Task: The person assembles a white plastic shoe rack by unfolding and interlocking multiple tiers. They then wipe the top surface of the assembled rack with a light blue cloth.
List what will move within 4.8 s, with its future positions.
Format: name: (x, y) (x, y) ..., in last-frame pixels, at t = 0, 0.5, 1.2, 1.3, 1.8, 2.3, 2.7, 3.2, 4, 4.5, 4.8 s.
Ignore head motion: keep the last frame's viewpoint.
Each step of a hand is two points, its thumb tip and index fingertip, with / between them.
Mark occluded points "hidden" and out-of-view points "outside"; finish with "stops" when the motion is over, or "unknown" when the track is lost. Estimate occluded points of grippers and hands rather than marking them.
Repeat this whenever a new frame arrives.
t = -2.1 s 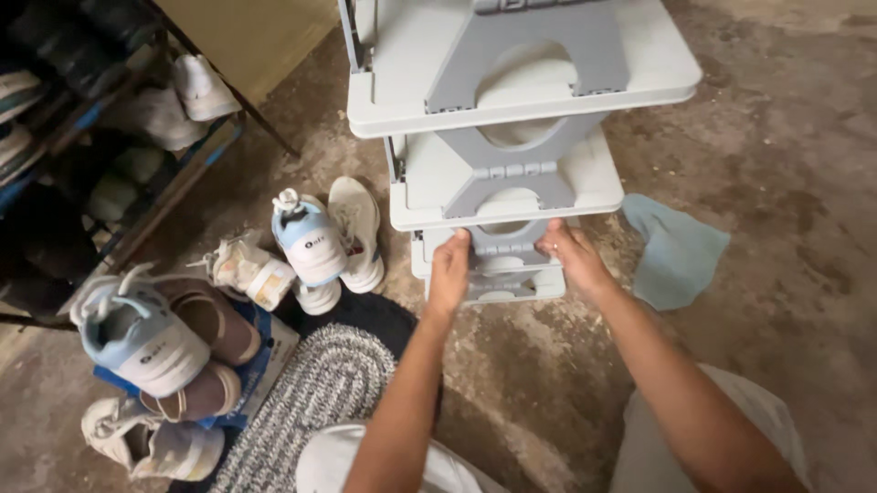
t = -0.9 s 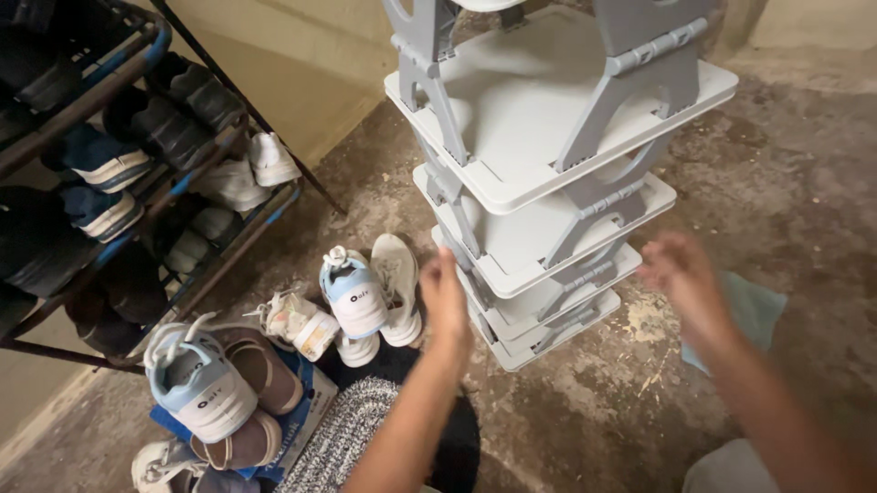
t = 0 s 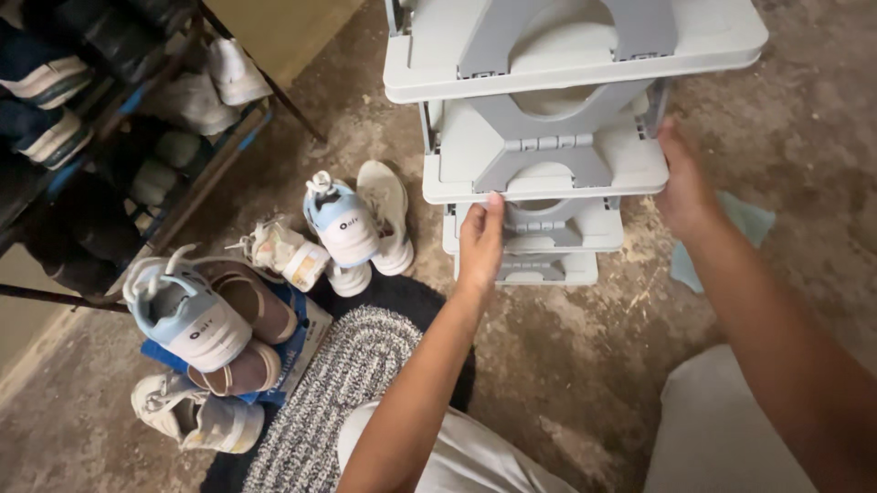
white plastic tiered shoe rack: (555, 110) (560, 115) (557, 98) (555, 95) (551, 88) (551, 81) (553, 87) (566, 95) (555, 110) (560, 111) (550, 110)
left hand: (497, 199)/(509, 209) (510, 226)/(512, 235) (510, 218)/(511, 237) (511, 219)/(511, 240) (496, 211)/(499, 235) (473, 210)/(471, 205) (441, 192)/(435, 201) (453, 220)/(442, 224) (494, 219)/(490, 233) (504, 231)/(501, 255) (502, 232)/(500, 255)
right hand: (666, 132)/(645, 125) (589, 225)/(567, 233) (590, 214)/(567, 228) (591, 213)/(569, 231) (591, 205)/(565, 217) (602, 212)/(586, 203) (664, 190)/(652, 188) (691, 162)/(681, 149) (642, 170)/(635, 160) (589, 233)/(571, 236) (585, 225)/(571, 245)

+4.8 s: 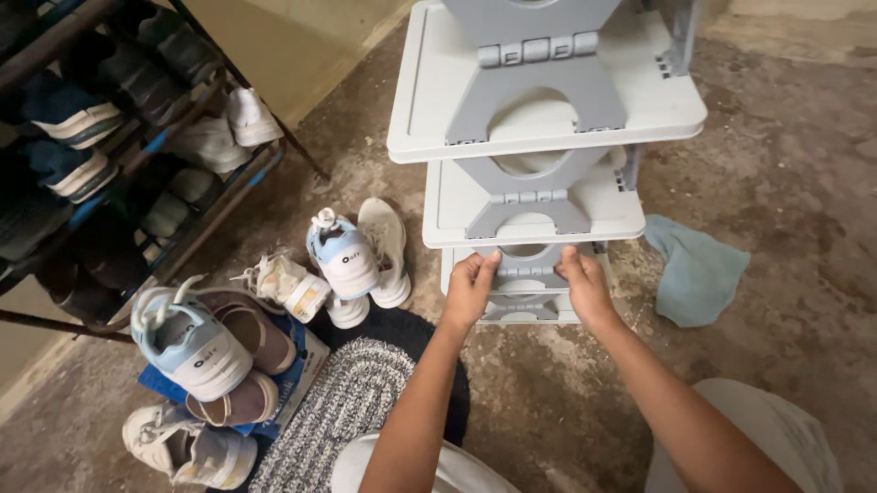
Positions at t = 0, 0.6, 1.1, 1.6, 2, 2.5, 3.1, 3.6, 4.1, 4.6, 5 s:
white plastic tiered shoe rack: (537, 151) (532, 144) (536, 153) (533, 154) (535, 151) (528, 151) (534, 141) (540, 145) (554, 148) (555, 133) (531, 136)
left hand: (496, 256)/(494, 278) (488, 249)/(490, 273) (487, 253)/(492, 272) (485, 251)/(490, 275) (486, 246)/(498, 262) (483, 247)/(495, 268) (487, 246)/(497, 264) (414, 221)/(439, 231) (530, 254)/(513, 259) (482, 216)/(483, 225) (546, 241)/(543, 249)
right hand: (570, 252)/(558, 271) (568, 246)/(553, 267) (575, 248)/(556, 260) (568, 247)/(555, 265) (566, 245)/(551, 260) (564, 244)/(549, 253) (566, 244)/(551, 260) (639, 216)/(614, 220) (672, 169)/(656, 175) (554, 242)/(551, 234) (607, 225)/(609, 207)

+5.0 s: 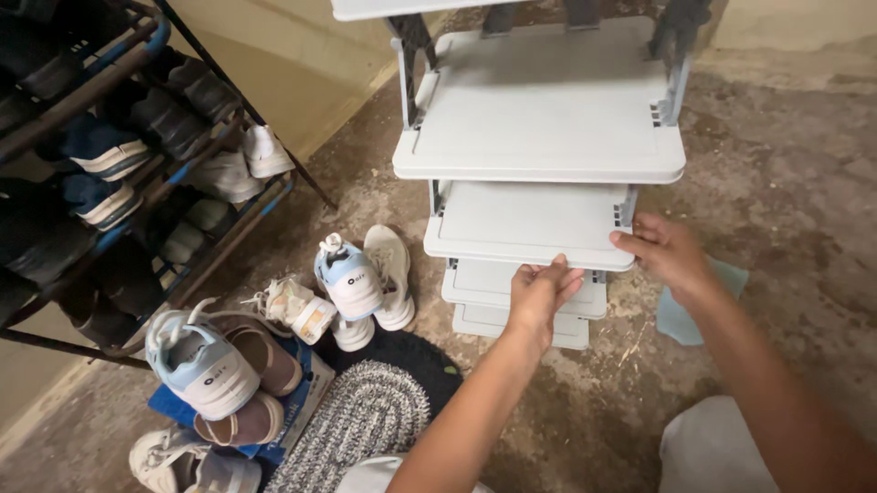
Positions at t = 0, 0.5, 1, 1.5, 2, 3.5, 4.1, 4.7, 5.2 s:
white plastic tiered shoe rack: (537, 157) (536, 145) (553, 171) (555, 187) (555, 198) (557, 203) (567, 175) stops
left hand: (556, 255)/(553, 264) (451, 234)/(450, 236) (510, 272)/(505, 271) (550, 273)/(539, 285) (448, 278)/(447, 280) (515, 304)/(511, 319) stops
right hand: (614, 238)/(615, 222) (609, 236)/(605, 247) (658, 203)/(656, 219) (656, 198)/(649, 202) (574, 320)/(585, 313) (573, 308)/(565, 318) (570, 310)/(562, 318) stops

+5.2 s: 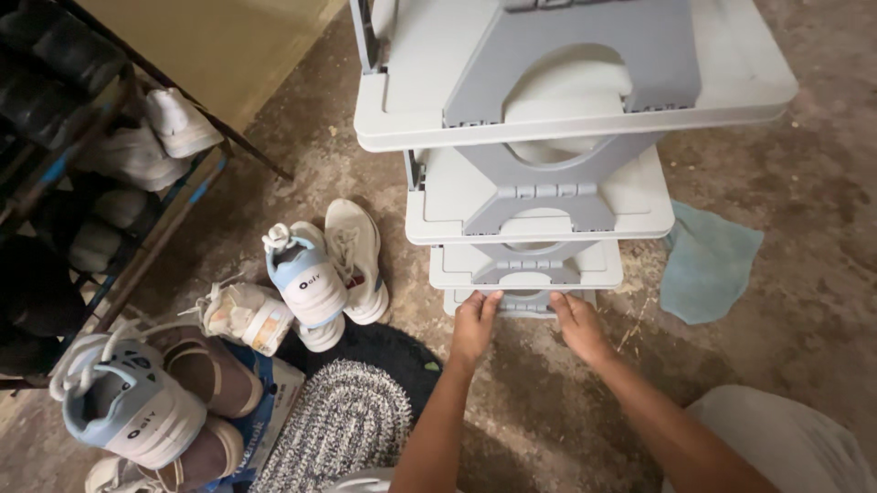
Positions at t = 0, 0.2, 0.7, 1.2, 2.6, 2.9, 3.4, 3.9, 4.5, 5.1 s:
white plastic tiered shoe rack: (551, 144) (547, 145) (540, 93) (527, 106) (530, 162) (533, 155) (533, 154) (534, 158) (526, 123) (527, 114)
left hand: (497, 295)/(492, 308) (497, 297)/(487, 313) (441, 274)/(441, 274) (497, 307)/(484, 303) (503, 291)/(501, 305) (502, 292)/(499, 308) (501, 293)/(504, 303) (504, 303)/(504, 316) (497, 240)/(496, 268) (498, 245)/(505, 255)
right hand: (554, 296)/(552, 307) (557, 299)/(549, 304) (617, 281)/(606, 276) (621, 227)/(614, 219) (580, 287)/(576, 270) (564, 282)/(556, 276) (563, 280)/(553, 281) (565, 289)/(553, 289) (577, 222)/(563, 239) (581, 219)/(561, 215)

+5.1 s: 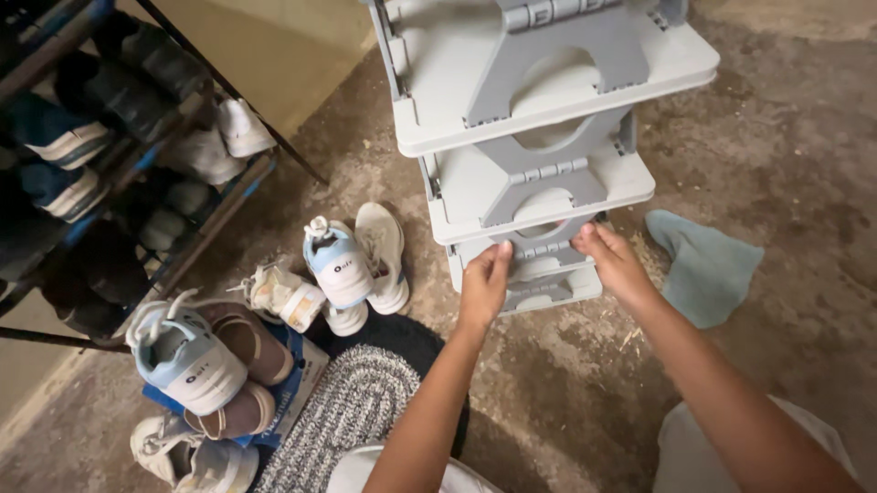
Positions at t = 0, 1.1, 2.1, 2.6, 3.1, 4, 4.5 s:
white plastic tiered shoe rack: (540, 134) (544, 123) (544, 123) (530, 193) (532, 172) (526, 94) (528, 63)
left hand: (509, 247)/(515, 258) (455, 228)/(449, 228) (476, 303)/(458, 300) (492, 300)/(492, 302) (488, 297)/(494, 303) (353, 236)/(354, 231) outside
right hand: (585, 229)/(569, 226) (638, 205)/(647, 187) (599, 298)/(589, 293) (547, 303)/(542, 303) (543, 299)/(541, 299) (625, 288)/(615, 279) (719, 145)/(679, 133)

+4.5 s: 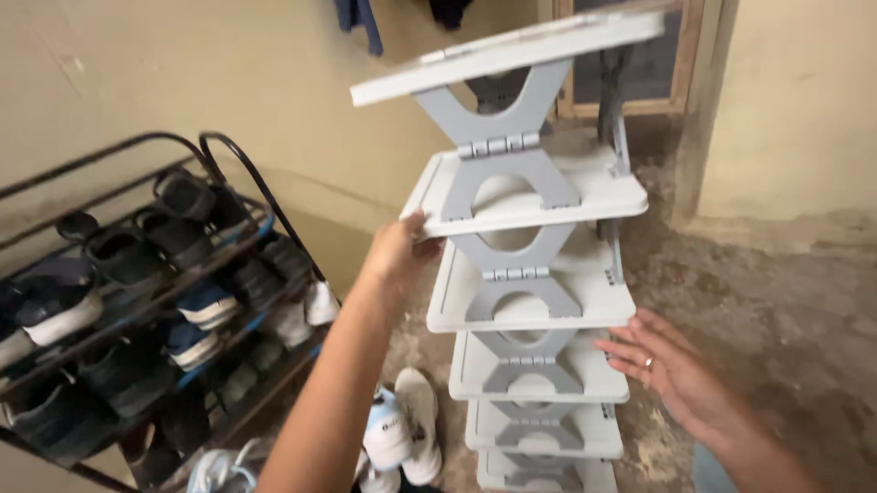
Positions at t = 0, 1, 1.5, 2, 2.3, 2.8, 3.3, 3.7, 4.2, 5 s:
white plastic tiered shoe rack: (528, 267) (522, 268) (532, 273) (533, 265) (563, 229) stops
light blue cloth: (711, 472) (711, 472) (711, 472) (711, 472) (697, 432) (646, 317) (576, 162) outside outside outside
left hand: (421, 208)/(434, 210) (346, 194)/(344, 211) (458, 296)/(421, 299) (449, 317)/(437, 323) (395, 281)/(404, 287) (337, 145)/(353, 149) (515, 159)/(495, 131) (516, 122)/(478, 91) (510, 100)/(459, 87) (513, 122)/(440, 87)
right hand: (642, 321)/(626, 313) (592, 295)/(593, 285) (593, 287)/(605, 263) (654, 277)/(641, 283) (695, 363)/(718, 377) (701, 290)/(707, 293) (654, 98)/(635, 83) (500, 108)/(481, 89) (514, 81)/(521, 82) (486, 90)/(463, 89)

